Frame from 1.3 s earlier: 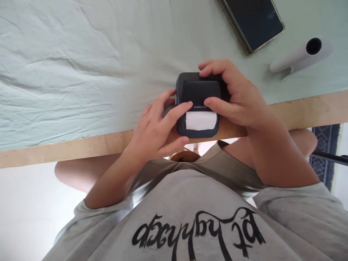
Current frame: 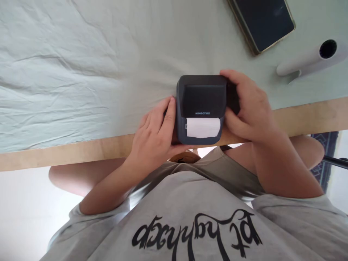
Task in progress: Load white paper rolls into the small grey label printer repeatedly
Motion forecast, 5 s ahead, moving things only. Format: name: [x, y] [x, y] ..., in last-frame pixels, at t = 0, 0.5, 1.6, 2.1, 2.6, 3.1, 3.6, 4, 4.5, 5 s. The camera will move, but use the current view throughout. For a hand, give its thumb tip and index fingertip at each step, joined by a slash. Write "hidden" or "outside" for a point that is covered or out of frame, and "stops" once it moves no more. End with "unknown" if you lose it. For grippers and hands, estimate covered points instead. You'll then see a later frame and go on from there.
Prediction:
white paper roll with narrow core: hidden hidden hidden hidden [204, 105] [201, 107] [233, 93] [265, 80] [253, 72] [262, 71]
left hand: [198, 147]/[181, 97] [198, 146]/[183, 98] [198, 145]/[188, 102] [194, 143]/[181, 99] [195, 143]/[182, 100] [198, 147]/[182, 101] [195, 143]/[182, 101] [193, 142]/[182, 102] [193, 142]/[183, 101] [192, 141]/[186, 101]
right hand: [223, 111]/[216, 79] [227, 101]/[226, 100] [217, 108]/[227, 72] [215, 118]/[224, 80] [230, 61]/[234, 55] [204, 106]/[201, 93] unknown

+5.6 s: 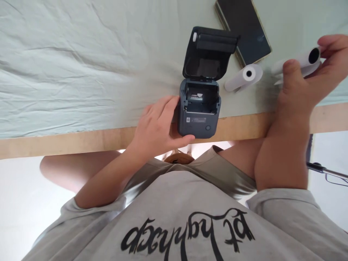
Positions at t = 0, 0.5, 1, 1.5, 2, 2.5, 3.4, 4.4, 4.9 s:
white paper roll with wide black core: [301, 64] [284, 68] [250, 77] [213, 89] [204, 96] [201, 108] hidden hidden hidden
left hand: [191, 137]/[184, 99] [190, 135]/[180, 98] [193, 135]/[183, 98] [194, 136]/[183, 97] [194, 137]/[183, 98] [194, 137]/[191, 117] [191, 134]/[190, 118] [192, 134]/[191, 110] [186, 132]/[196, 111]

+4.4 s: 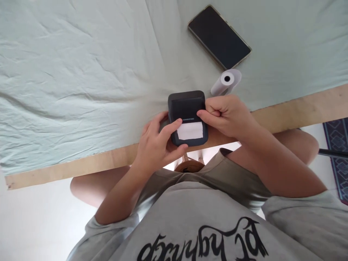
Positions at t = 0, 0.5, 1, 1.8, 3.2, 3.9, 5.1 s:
small grey label printer: [188, 118] [188, 118] [188, 118] [188, 119] [186, 120] [180, 124] [183, 120]
white paper roll with narrow core: [225, 82] [225, 82] [225, 82] [225, 82] [225, 82] [225, 82] [216, 84]
white paper roll with wide black core: hidden hidden hidden hidden [194, 111] [300, 75] [282, 70]
left hand: [186, 144]/[181, 122] [183, 142]/[186, 122] [184, 143]/[186, 122] [191, 147]/[172, 109] [181, 138]/[173, 113] [159, 148]/[172, 113] [166, 141]/[173, 112]
right hand: [198, 113]/[224, 114] [198, 112]/[221, 116] [193, 114]/[221, 116] [205, 112]/[214, 112] [193, 112]/[190, 107] [296, 68]/[298, 68] [218, 95]/[219, 72]

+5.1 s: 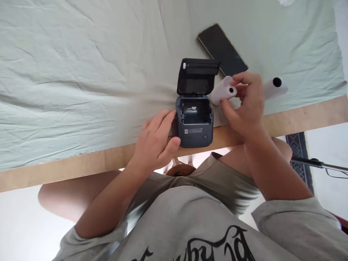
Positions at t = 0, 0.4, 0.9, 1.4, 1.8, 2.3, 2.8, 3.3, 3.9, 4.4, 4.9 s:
white paper roll with narrow core: [224, 91] [226, 97] [227, 99] [231, 99] [242, 92] [196, 104] [192, 108] [195, 105] [195, 103] [192, 110] [196, 118]
left hand: [180, 140]/[181, 113] [184, 140]/[180, 109] [185, 140]/[181, 111] [184, 141]/[179, 113] [183, 141]/[178, 113] [183, 140]/[177, 113] [185, 140]/[178, 113] [183, 129]/[174, 104] [183, 133]/[178, 107] [184, 132]/[178, 107] [190, 130]/[177, 102]
right hand: [221, 101]/[227, 81] [221, 108]/[236, 81] [218, 109]/[229, 84] [220, 105]/[238, 79] [226, 105]/[240, 76] [195, 111]/[197, 109] [199, 110]/[199, 116] [205, 109]/[209, 112] [198, 108]/[191, 101] [207, 110]/[200, 114] [217, 108]/[217, 98]

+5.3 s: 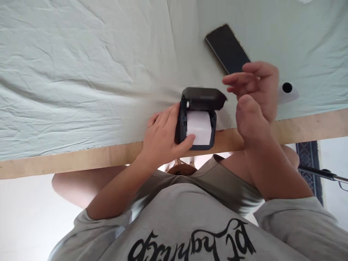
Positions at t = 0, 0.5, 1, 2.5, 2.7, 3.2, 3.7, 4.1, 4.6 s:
white paper roll with narrow core: [198, 122] [198, 122] [198, 122] [198, 122] [198, 122] [198, 122] [198, 122] [197, 119] [273, 86]
left hand: [192, 134]/[181, 104] [194, 137]/[193, 112] [196, 144]/[188, 107] [197, 153]/[184, 110] [196, 151]/[184, 111] [196, 153]/[180, 112] stops
right hand: [236, 98]/[238, 71] [208, 114]/[204, 103] [210, 115]/[202, 97] [216, 123]/[213, 97] [214, 122]/[212, 96] [212, 126]/[212, 100] [219, 98]/[223, 103] [197, 116]/[193, 109] [287, 72]/[250, 60]

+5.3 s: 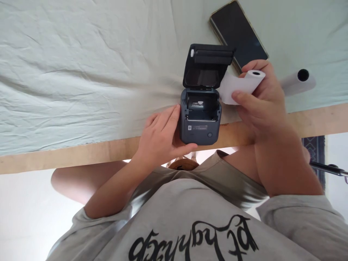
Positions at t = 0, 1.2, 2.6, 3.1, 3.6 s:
white paper roll with narrow core: [243, 86] [253, 77] stops
white paper roll with wide black core: [298, 82] [298, 82] [206, 96] [203, 99] [200, 112]
left hand: [198, 146]/[181, 106] [196, 144]/[181, 106] [198, 146]/[182, 106] [199, 146]/[181, 107] [195, 123]/[183, 99]
right hand: [228, 95]/[240, 73] [288, 78]/[337, 46] [208, 100]/[203, 102] [207, 102]/[205, 105] [206, 121]/[207, 127]

